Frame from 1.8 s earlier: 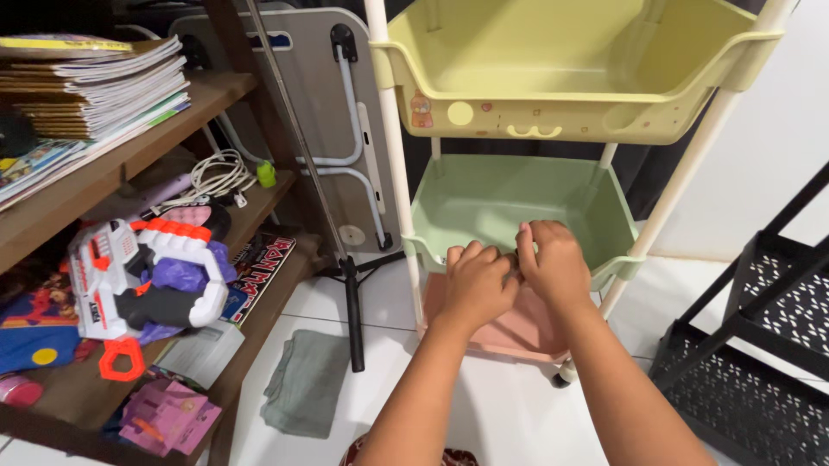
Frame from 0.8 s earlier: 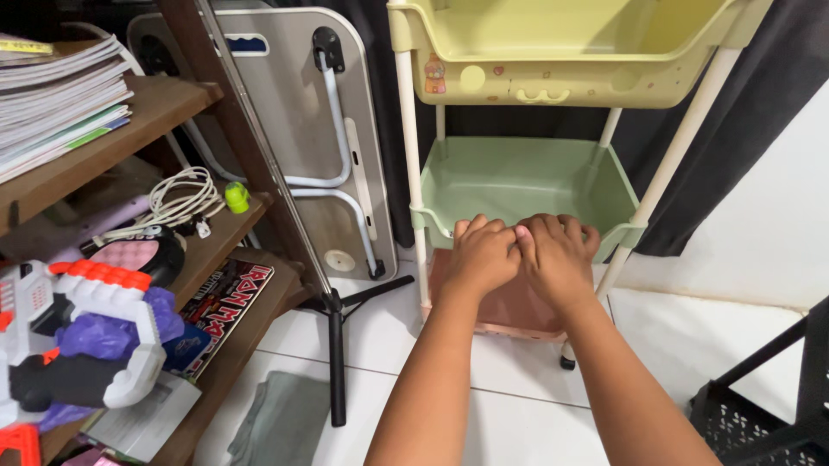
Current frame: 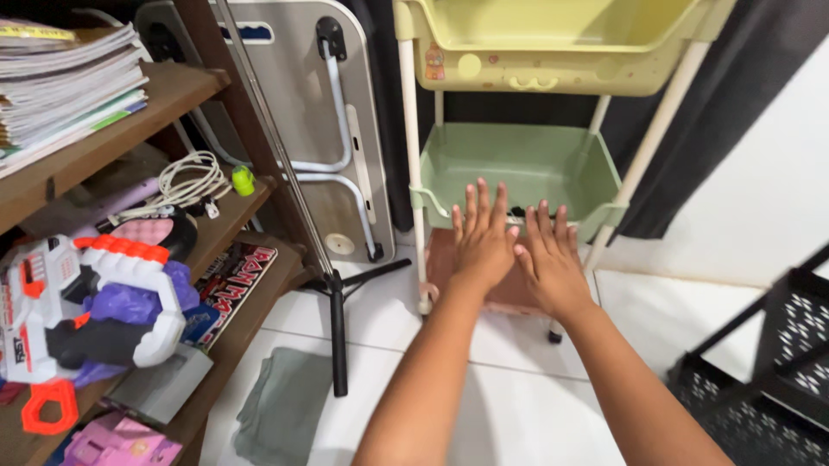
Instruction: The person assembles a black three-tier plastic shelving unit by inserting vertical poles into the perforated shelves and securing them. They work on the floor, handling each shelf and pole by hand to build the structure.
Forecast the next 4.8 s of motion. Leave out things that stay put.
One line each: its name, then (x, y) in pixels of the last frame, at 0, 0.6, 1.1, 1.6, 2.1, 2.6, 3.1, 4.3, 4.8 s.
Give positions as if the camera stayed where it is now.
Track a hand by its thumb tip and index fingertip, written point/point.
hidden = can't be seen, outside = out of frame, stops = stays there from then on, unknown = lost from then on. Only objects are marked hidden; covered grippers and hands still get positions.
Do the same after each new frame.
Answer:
black perforated plastic shelving unit: (797, 343) (797, 343) outside outside outside outside outside outside outside
left hand: (517, 229)/(504, 185) (674, 373)/(690, 330) (746, 381)/(722, 322) (741, 316)/(713, 348) (717, 342)/(700, 335) (692, 350)/(676, 334) stops
right hand: (519, 249)/(532, 209) (743, 356)/(803, 356) (692, 394)/(694, 385) (634, 409)/(653, 396) (639, 406)/(651, 404) (642, 406)/(649, 414) (646, 405)/(650, 407) stops

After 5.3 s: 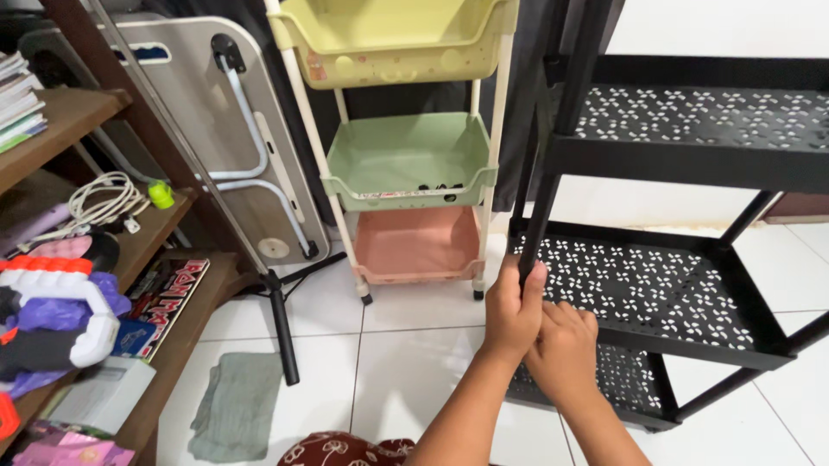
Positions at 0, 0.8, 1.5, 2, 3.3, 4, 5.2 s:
black perforated plastic shelving unit: (632, 277) (623, 282) (578, 289) (404, 294) (369, 290) (363, 291) (414, 304)
left hand: (542, 266)/(538, 267) (541, 243)/(527, 277) (492, 266)/(488, 285) (296, 275)/(308, 293) (254, 304)/(247, 295) (252, 333)/(254, 311) (302, 339)/(296, 324)
right hand: (524, 327)/(527, 324) (511, 328)/(518, 330) (476, 347)/(479, 339) (342, 365)/(332, 339) (311, 362)/(318, 321) (307, 369)/(315, 325) (395, 360)/(354, 333)

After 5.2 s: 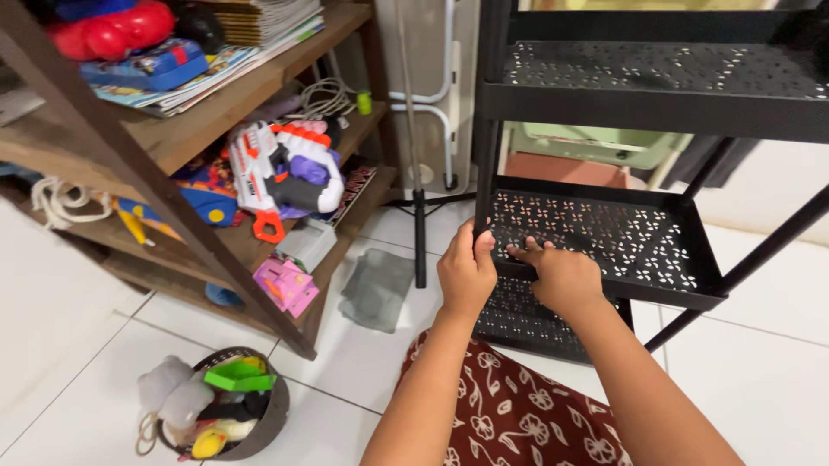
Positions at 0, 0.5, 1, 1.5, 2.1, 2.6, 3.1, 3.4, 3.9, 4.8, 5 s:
pastel yellow, green and pink rolling cart: (589, 142) (589, 142) (589, 142) (589, 142) (589, 142) (605, 98) (680, 108) (788, 117) outside outside outside
black perforated plastic shelving unit: (589, 233) (749, 265) outside outside outside outside outside outside outside outside outside
left hand: (488, 231)/(483, 219) (627, 243)/(623, 226) (754, 222)/(734, 221) (770, 222)/(749, 229) (701, 187)/(688, 175) (522, 122)/(490, 114) (572, 129)/(548, 127) (684, 145)/(641, 134) (796, 155)/(759, 135) (690, 161)/(707, 168) (661, 196)/(681, 198)
right hand: (543, 281)/(510, 247) (669, 304)/(635, 259) (743, 323)/(739, 267) (756, 325)/(731, 273) (789, 332)/(770, 273) (826, 362)/(795, 299) (814, 362)/(789, 304) (801, 355)/(777, 294) (800, 386)/(755, 322) (759, 316)/(734, 266) (709, 287)/(717, 243)

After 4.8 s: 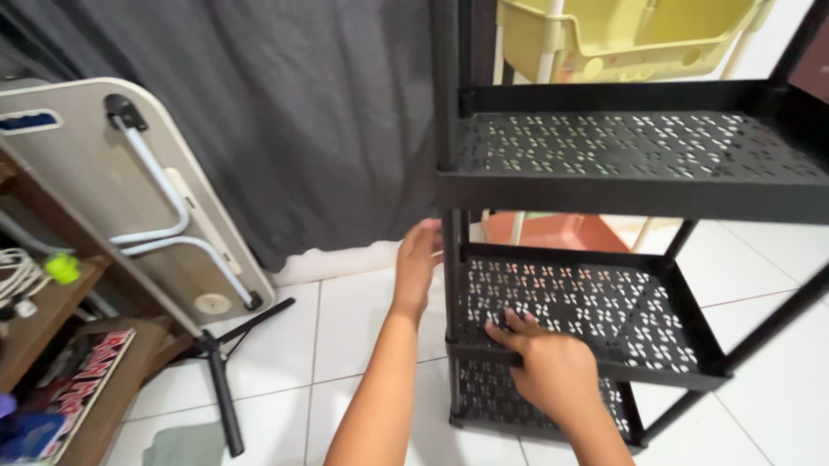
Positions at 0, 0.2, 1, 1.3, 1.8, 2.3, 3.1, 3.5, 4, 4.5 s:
black perforated plastic shelving unit: (573, 300) (545, 291) (479, 293) (467, 294) stops
left hand: (426, 230)/(443, 229) (399, 285)/(421, 276) (362, 306)/(370, 293) (353, 318)/(359, 302) (353, 323)/(353, 300) (349, 314)/(348, 294) (363, 292)/(368, 304) (359, 322)/(372, 302) (363, 320)/(351, 294) (369, 324)/(378, 294)
right hand: (520, 362)/(485, 323) (471, 357)/(456, 316) (603, 318)/(595, 300) (594, 322)/(582, 303) (590, 324)/(582, 302) (570, 321)/(580, 308) (422, 354)/(424, 311) (359, 357)/(375, 316) (366, 349)/(375, 310) (360, 358)/(380, 321)

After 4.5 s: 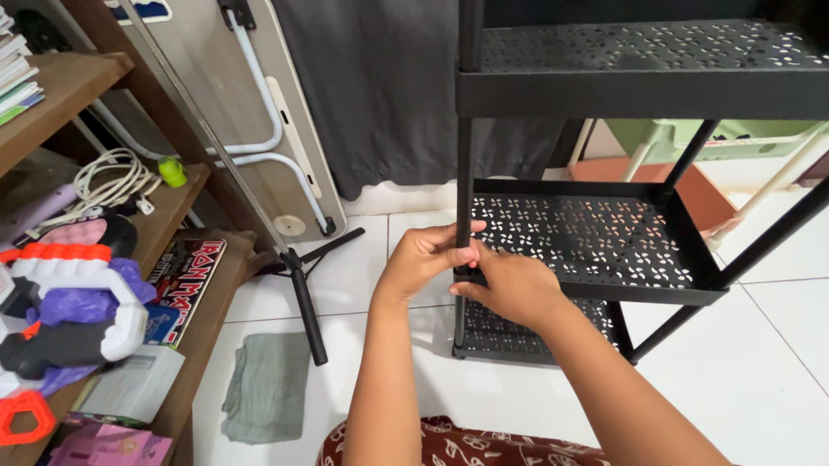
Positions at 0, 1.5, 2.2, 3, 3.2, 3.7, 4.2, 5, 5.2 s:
black perforated plastic shelving unit: (578, 233) (580, 233) (583, 235) (588, 229) (576, 228) (580, 229) (589, 235) (602, 235) (595, 237)
left hand: (473, 253)/(481, 224) (492, 194)/(459, 223) (478, 212)/(474, 221) (576, 267)/(572, 262) (670, 271)/(658, 271) (681, 279)/(649, 293) (668, 288)/(651, 303) (674, 293)/(654, 302) (674, 293)/(654, 304)
right hand: (455, 288)/(474, 254) (454, 289)/(471, 258) (466, 285)/(474, 266) (740, 272)/(786, 250) (733, 277)/(708, 259) (735, 276)/(712, 271) (764, 252)/(741, 258) (763, 280)/(768, 263) (738, 249)/(735, 272)

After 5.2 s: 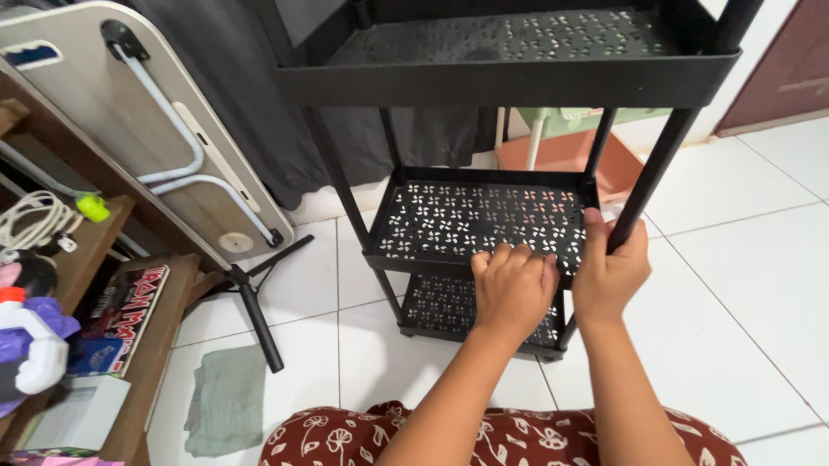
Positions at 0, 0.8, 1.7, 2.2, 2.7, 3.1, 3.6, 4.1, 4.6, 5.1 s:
black perforated plastic shelving unit: (484, 217) (487, 214) (488, 217) (464, 214) (438, 221) (434, 226) (425, 221) (417, 218) (419, 217) (401, 222)
left hand: (553, 259)/(542, 271) (558, 259)/(544, 272) (557, 261)/(542, 278) (505, 262)/(501, 276) (395, 231)/(423, 229) (451, 224)/(448, 262) (404, 203)/(408, 245) (375, 268)/(382, 253) (380, 276)/(380, 259) (470, 262)/(470, 224)
right hand: (595, 213)/(601, 233) (618, 231)/(628, 206) (626, 231)/(620, 203) (605, 234)/(584, 211) (491, 269)/(547, 211) (483, 276)/(547, 210) (452, 276)/(520, 224) (437, 280)/(501, 236) (438, 282)/(502, 238) (460, 285)/(476, 247)

